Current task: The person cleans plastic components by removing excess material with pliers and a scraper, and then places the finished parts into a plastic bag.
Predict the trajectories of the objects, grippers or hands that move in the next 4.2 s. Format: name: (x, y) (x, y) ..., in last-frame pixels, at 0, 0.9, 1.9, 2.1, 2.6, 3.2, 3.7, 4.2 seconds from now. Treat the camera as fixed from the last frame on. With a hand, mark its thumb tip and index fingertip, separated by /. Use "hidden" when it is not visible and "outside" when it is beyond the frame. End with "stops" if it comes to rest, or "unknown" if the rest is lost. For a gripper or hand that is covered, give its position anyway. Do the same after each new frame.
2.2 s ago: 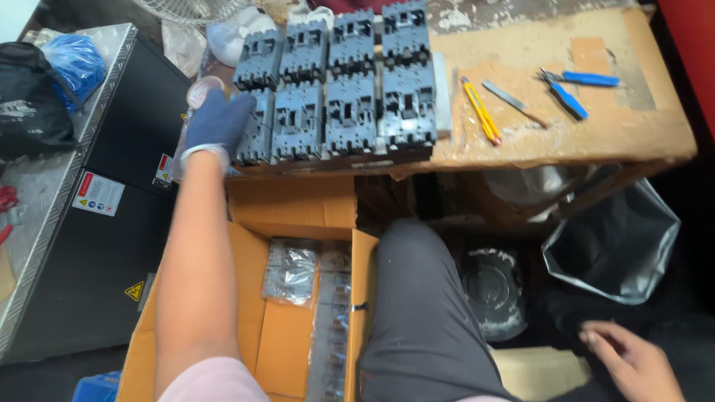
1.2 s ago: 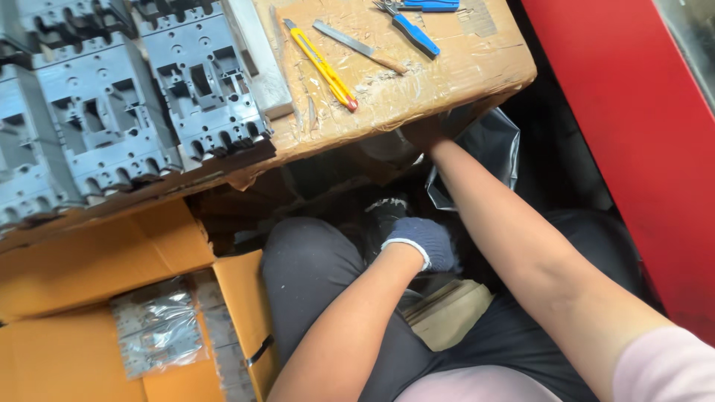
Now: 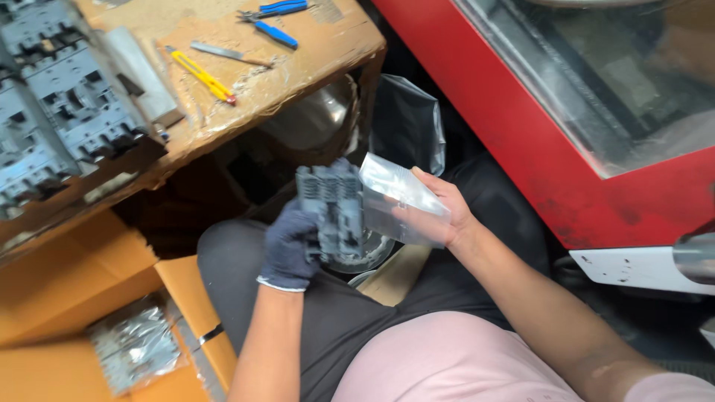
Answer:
gray plastic breaker housing: (332, 213) (345, 215) (351, 231) (391, 267) (384, 239) (372, 228) (366, 220) (372, 207)
small clear plastic bag: (404, 203) (382, 196) (394, 199) (392, 192) (394, 180) (374, 183) (367, 181) (371, 199)
left hand: (310, 213)/(331, 181) (328, 212)/(343, 201) (337, 226)/(354, 212) (376, 250)/(389, 226) (372, 230)/(378, 199) (360, 217)/(362, 190) (356, 207)/(354, 187) (354, 215)/(356, 189)
right hand: (419, 168)/(391, 173) (382, 197)/(382, 203) (403, 167)/(398, 187) (409, 162)/(400, 178) (415, 161)/(402, 174) (397, 173)/(380, 188) (376, 203)/(381, 190) (382, 196)/(391, 198)

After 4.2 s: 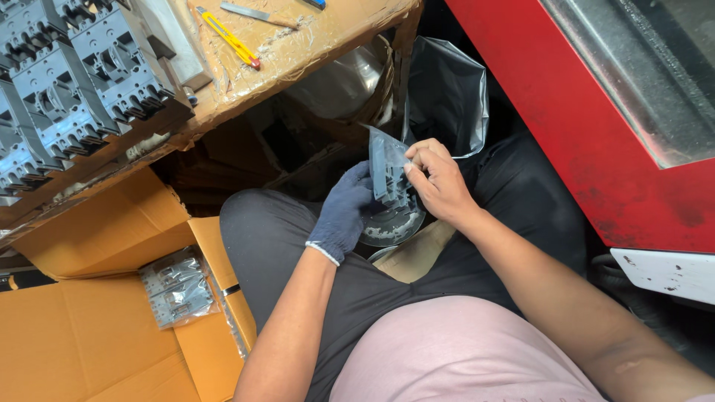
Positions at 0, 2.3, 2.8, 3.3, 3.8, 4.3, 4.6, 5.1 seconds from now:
gray plastic breaker housing: (392, 179) (117, 331) (179, 335) (129, 372) stops
small clear plastic bag: (392, 170) (126, 315) (186, 327) (147, 368) stops
left hand: (375, 186)/(381, 161) (127, 318)/(118, 307) (200, 335)/(197, 336) (119, 301)/(72, 311) (382, 202)/(379, 182) (412, 222)/(406, 218) (415, 236)/(407, 227) (427, 248)/(410, 231)
right hand: (406, 169)/(416, 172) (324, 247)/(310, 218) (350, 228)/(341, 213) (378, 193)/(371, 182) (413, 181)/(408, 172) (414, 206)/(407, 188) (411, 224)/(398, 196) (416, 230)/(394, 204)

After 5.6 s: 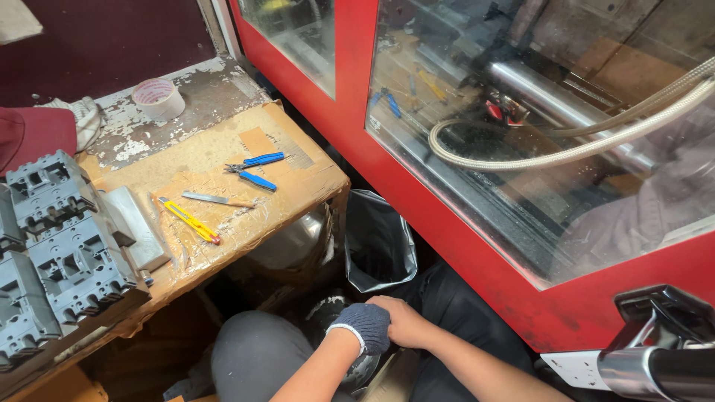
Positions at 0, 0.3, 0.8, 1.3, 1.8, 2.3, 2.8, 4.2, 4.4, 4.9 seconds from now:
left hand: (375, 341)/(375, 337) (367, 351)/(365, 349) (365, 355)/(362, 351) (364, 353)/(361, 348) (368, 356)/(357, 345) (366, 354)/(358, 348) (362, 350)/(360, 346) (372, 349)/(362, 345) (371, 347)/(362, 342) (382, 350)/(365, 342)
right hand: (370, 326)/(362, 311) (372, 337)/(353, 322) (366, 343)/(348, 329) (368, 339)/(349, 325) (363, 337)/(343, 320) (359, 339)/(342, 324) (356, 337)/(342, 323) stops

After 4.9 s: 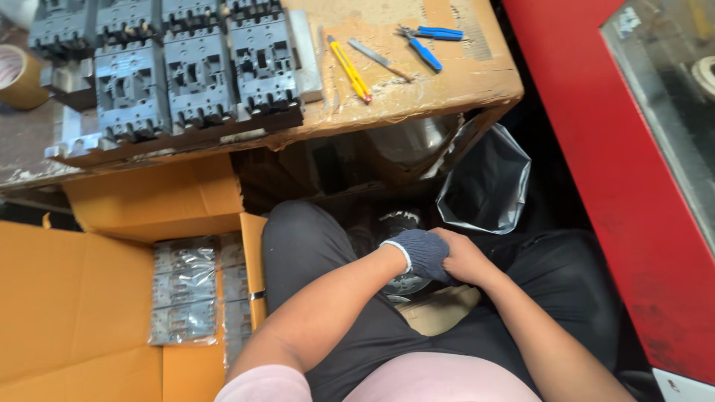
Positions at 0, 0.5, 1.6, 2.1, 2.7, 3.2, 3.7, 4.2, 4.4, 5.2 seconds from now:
left hand: (453, 283)/(437, 269) (444, 280)/(430, 270) (433, 269)/(431, 266) (433, 268)/(430, 267) (433, 269)/(430, 268) (434, 268)/(431, 267) (435, 269)/(431, 266) (434, 269)/(430, 264) (434, 268)/(430, 264) (468, 271)/(473, 256)
right hand: (437, 258)/(425, 237) (435, 258)/(425, 237) (430, 256)/(424, 238) (432, 256)/(426, 237) (433, 257)/(426, 238) (434, 258)/(428, 238) (443, 260)/(431, 236) (438, 258)/(429, 237) (439, 260)/(429, 236) outside

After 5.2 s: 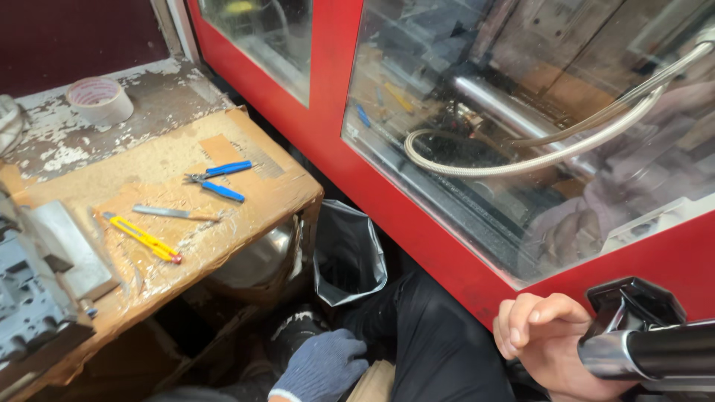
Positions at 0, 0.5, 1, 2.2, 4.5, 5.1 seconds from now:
red sliding machine door with window: (492, 140) (492, 140) (492, 140) (386, 14) (454, 184) (442, 231)
left hand: (362, 356)/(361, 336) (359, 354)/(358, 331) (359, 353)/(358, 327) (479, 107)/(469, 83) (482, 153)/(471, 134) (469, 352)/(427, 277)
right hand: (652, 347)/(538, 319) (611, 345)/(542, 327) (613, 339)/(539, 321) (426, 209)/(415, 222) (385, 318)/(380, 308) (383, 317)/(381, 298)

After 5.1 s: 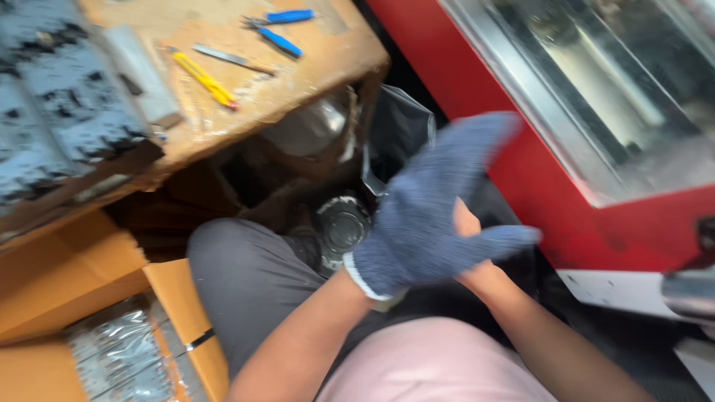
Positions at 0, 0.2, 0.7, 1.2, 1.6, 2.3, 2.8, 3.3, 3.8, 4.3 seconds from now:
gray plastic breaker housing: hidden (357, 192) (276, 165) (290, 176) (309, 186) (318, 187) (366, 215) (319, 171) (302, 179) (332, 177)
blue-handled cutting pliers: (277, 28) (277, 28) (270, 34) (345, 189) (348, 210) (378, 200) (371, 147) (366, 172) (358, 207) (372, 218)
left hand: (525, 240)/(501, 144) (381, 207)/(344, 153) (239, 145)/(265, 126) (258, 159)/(276, 129) (280, 166)/(303, 140) (280, 154)/(312, 138) (352, 184)/(374, 170) (316, 176)/(320, 137) (286, 166)/(309, 148) (351, 195)/(336, 149)
right hand: (424, 217)/(426, 197) (385, 226)/(373, 206) (273, 52)/(274, 18) (351, 206)/(345, 183) (346, 232)/(357, 194) (378, 213)/(374, 195) (379, 158)/(371, 148) (367, 185)/(363, 169) (355, 230)/(359, 191) (362, 229)/(357, 203)

